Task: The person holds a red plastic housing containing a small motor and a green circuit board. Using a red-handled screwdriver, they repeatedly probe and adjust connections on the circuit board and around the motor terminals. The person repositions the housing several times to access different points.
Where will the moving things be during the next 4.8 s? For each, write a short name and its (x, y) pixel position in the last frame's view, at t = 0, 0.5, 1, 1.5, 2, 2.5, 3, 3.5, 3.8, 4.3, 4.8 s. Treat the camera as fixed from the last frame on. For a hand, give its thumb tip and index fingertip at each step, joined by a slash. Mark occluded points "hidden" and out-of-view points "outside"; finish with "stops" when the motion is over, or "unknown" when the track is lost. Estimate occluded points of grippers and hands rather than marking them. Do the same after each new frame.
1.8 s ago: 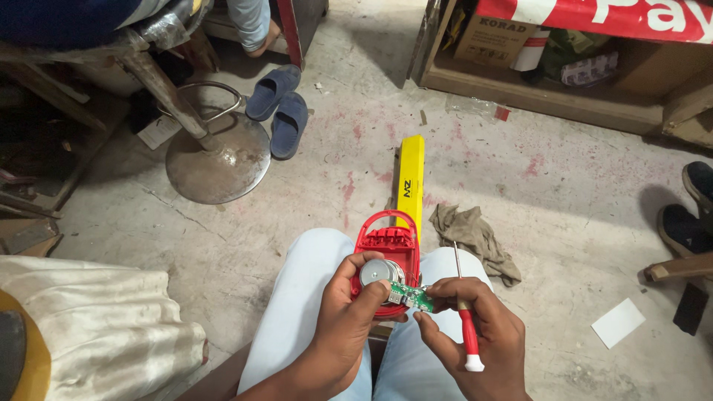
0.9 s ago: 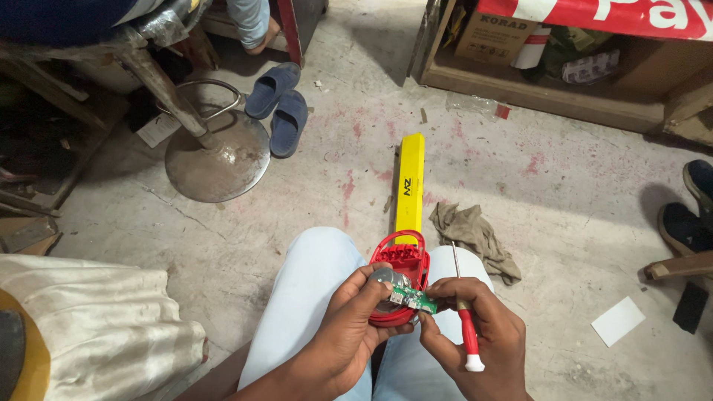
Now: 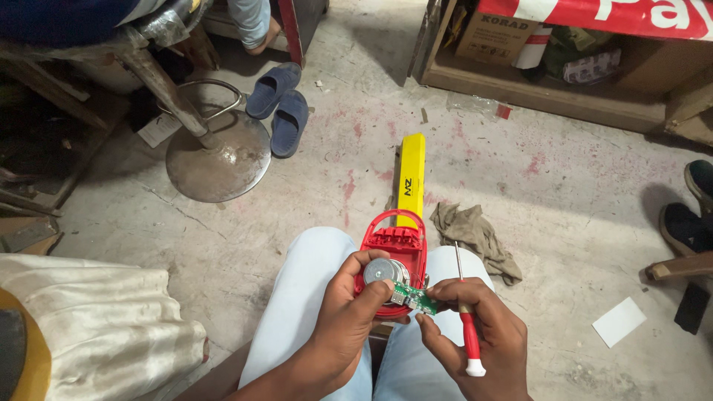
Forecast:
red plastic housing with motor and green circuit board: (392, 264) (389, 260) (389, 259) (391, 259) (389, 251) (393, 247) (391, 246) (388, 248) (389, 249) (411, 270) (420, 279)
red-handled screwdriver: (467, 320) (466, 319) (466, 318) (467, 318) (466, 317) (467, 318) (466, 318) (461, 317) (460, 318) (496, 294) (495, 298)
left hand: (388, 281)/(388, 257) (391, 283)/(387, 256) (391, 283)/(387, 256) (394, 285)/(390, 258) (393, 287)/(387, 252) (395, 286)/(389, 250) (395, 285)/(387, 249) (391, 286)/(386, 251) (392, 287)/(386, 253) (405, 315)/(406, 275) (415, 332)/(420, 286)
right hand: (420, 320)/(440, 295) (420, 318)/(440, 295) (421, 319)/(441, 296) (423, 318)/(442, 296) (419, 316)/(440, 293) (417, 315)/(441, 292) (413, 318)/(441, 291) (411, 316)/(435, 292) (411, 319)/(434, 293) (446, 287)/(475, 263) (447, 289)/(475, 267)

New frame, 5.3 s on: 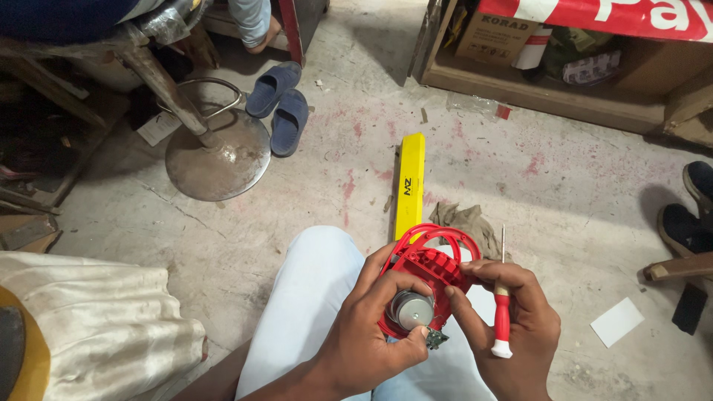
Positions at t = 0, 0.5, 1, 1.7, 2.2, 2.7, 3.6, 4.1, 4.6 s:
red plastic housing with motor and green circuit board: (426, 281) (428, 284) (434, 287) (435, 283) (435, 286) (434, 287) (437, 296) (438, 293) (435, 285)
red-handled screwdriver: (502, 301) (514, 302) (538, 299) (526, 291) (521, 289) (517, 291) (507, 287) (506, 280) (500, 267)
left hand: (420, 337)/(425, 292) (422, 339)/(427, 295) (427, 343)/(433, 299) (426, 339)/(431, 294) (426, 342)/(432, 297) (425, 343)/(432, 301) (428, 350)/(439, 307) (430, 346)/(436, 302) (432, 334)/(436, 294)
right hand: (452, 291)/(480, 271) (462, 290)/(492, 268) (469, 292)/(524, 264) (467, 287)/(503, 260) (463, 289)/(499, 258) (461, 285)/(494, 263) (456, 284)/(486, 255) (457, 277)/(483, 247) (452, 266)/(474, 239)

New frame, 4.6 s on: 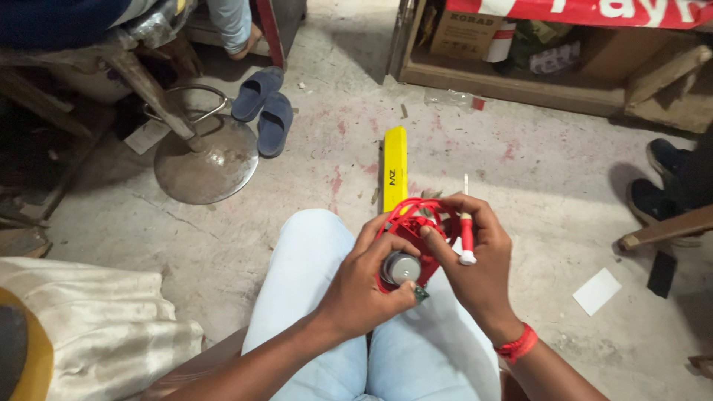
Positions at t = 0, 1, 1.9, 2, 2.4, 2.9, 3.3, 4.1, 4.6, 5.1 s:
red plastic housing with motor and green circuit board: (411, 246) (396, 229) (404, 240) stops
red-handled screwdriver: (467, 225) (448, 213) (454, 224) (453, 225) (450, 224) (452, 223) (451, 225) (454, 222) (454, 220) (450, 225)
left hand: (410, 288)/(413, 253) (396, 273)/(398, 236) (400, 281)/(403, 248) (400, 280)/(403, 246) (400, 283)/(403, 246) (401, 282)/(404, 246) (402, 282)/(405, 248) (400, 283)/(405, 243) (398, 280)/(403, 240) (401, 284)/(404, 248)
right hand: (426, 229)/(443, 203) (412, 218)/(428, 185) (416, 224)/(438, 200) (416, 226)/(438, 202) (413, 230)/(435, 199) (412, 230)/(437, 199) (414, 226)/(434, 201) (422, 226)/(436, 194) (421, 224)/(437, 191) (408, 229)/(432, 197)

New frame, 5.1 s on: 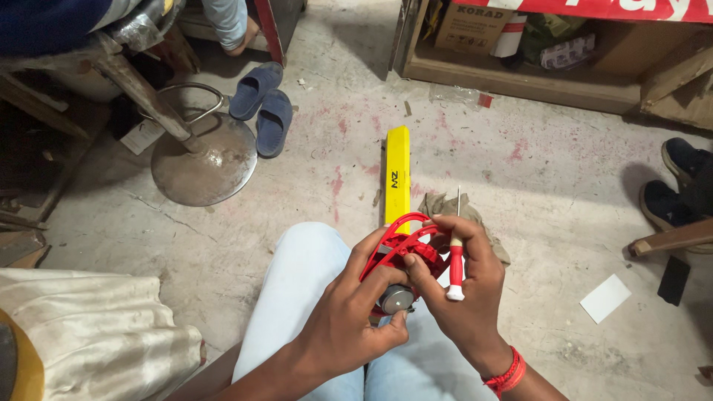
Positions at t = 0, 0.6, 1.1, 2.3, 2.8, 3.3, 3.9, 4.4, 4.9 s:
red plastic housing with motor and green circuit board: (403, 266) (405, 266) (396, 255) (383, 246) stops
red-handled screwdriver: (457, 252) (463, 248) (536, 220) (496, 249) (496, 251) (496, 252) stops
left hand: (401, 317)/(405, 278) (401, 314)/(405, 277) (392, 301)/(395, 262) (383, 294)/(380, 251) (384, 294)/(381, 253) (384, 293)/(380, 252) (384, 294)/(380, 252) stops
right hand: (410, 254)/(437, 220) (419, 248)/(444, 217) (540, 211)/(527, 211) (480, 242)/(491, 241) (477, 241)/(487, 242) stops

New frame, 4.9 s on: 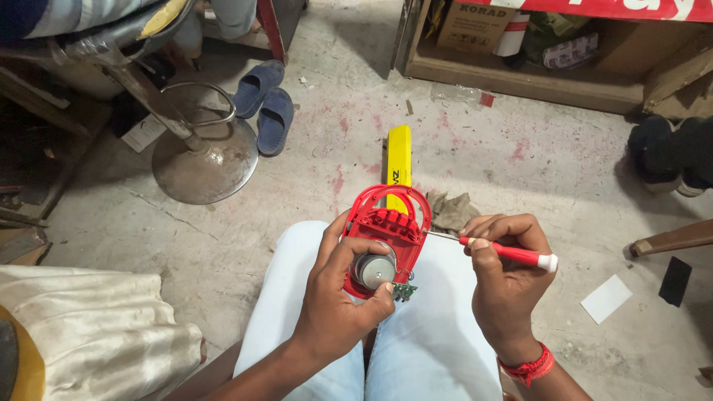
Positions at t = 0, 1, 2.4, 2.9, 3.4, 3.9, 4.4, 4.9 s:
red-handled screwdriver: (498, 250) (495, 250) (502, 243) (502, 237) (579, 218) (586, 215) (618, 207) (527, 247)
left hand: (385, 292)/(381, 248) (384, 289)/(381, 247) (384, 287)/(380, 246) (381, 282)/(378, 240) (381, 285)/(380, 243) (384, 287)/(382, 245) (385, 288)/(383, 246) (379, 278)/(376, 241)
right hand: (477, 238)/(490, 240) (475, 238)/(486, 242) (483, 230)/(495, 230) (488, 227)/(496, 224) (549, 189)/(560, 190) (594, 195)/(555, 200) (620, 194)/(580, 191) (512, 216)/(466, 221)

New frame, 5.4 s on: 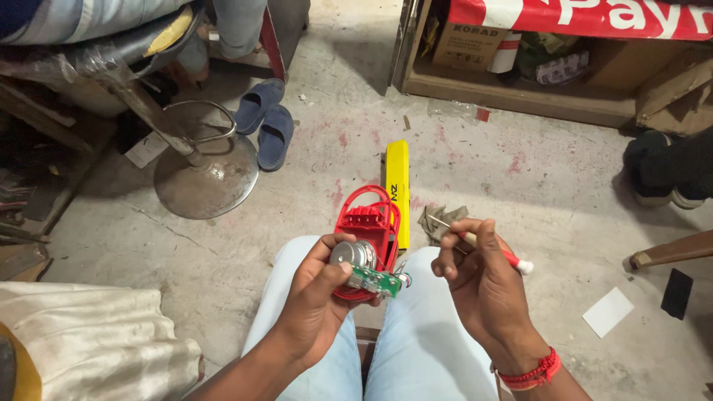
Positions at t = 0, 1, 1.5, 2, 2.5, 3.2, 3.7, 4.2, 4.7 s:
red-handled screwdriver: (485, 245) (479, 247) (475, 271) (425, 322) (418, 325) (413, 331) (439, 326) (488, 273) (480, 279)
left hand: (346, 266)/(352, 240) (330, 263)/(353, 238) (360, 284)/(357, 249) (364, 284)/(358, 250) (366, 288)/(362, 254) (372, 298)/(368, 260) (366, 287)/(360, 253) (370, 293)/(364, 256) (371, 295)/(360, 260)
right hand: (494, 225)/(457, 231) (492, 227)/(460, 238) (445, 268)/(439, 248) (383, 319)/(397, 302) (390, 315)/(393, 306) (393, 317)/(390, 307) (405, 305)/(415, 292) (478, 258)/(464, 256) (462, 266)/(464, 265)

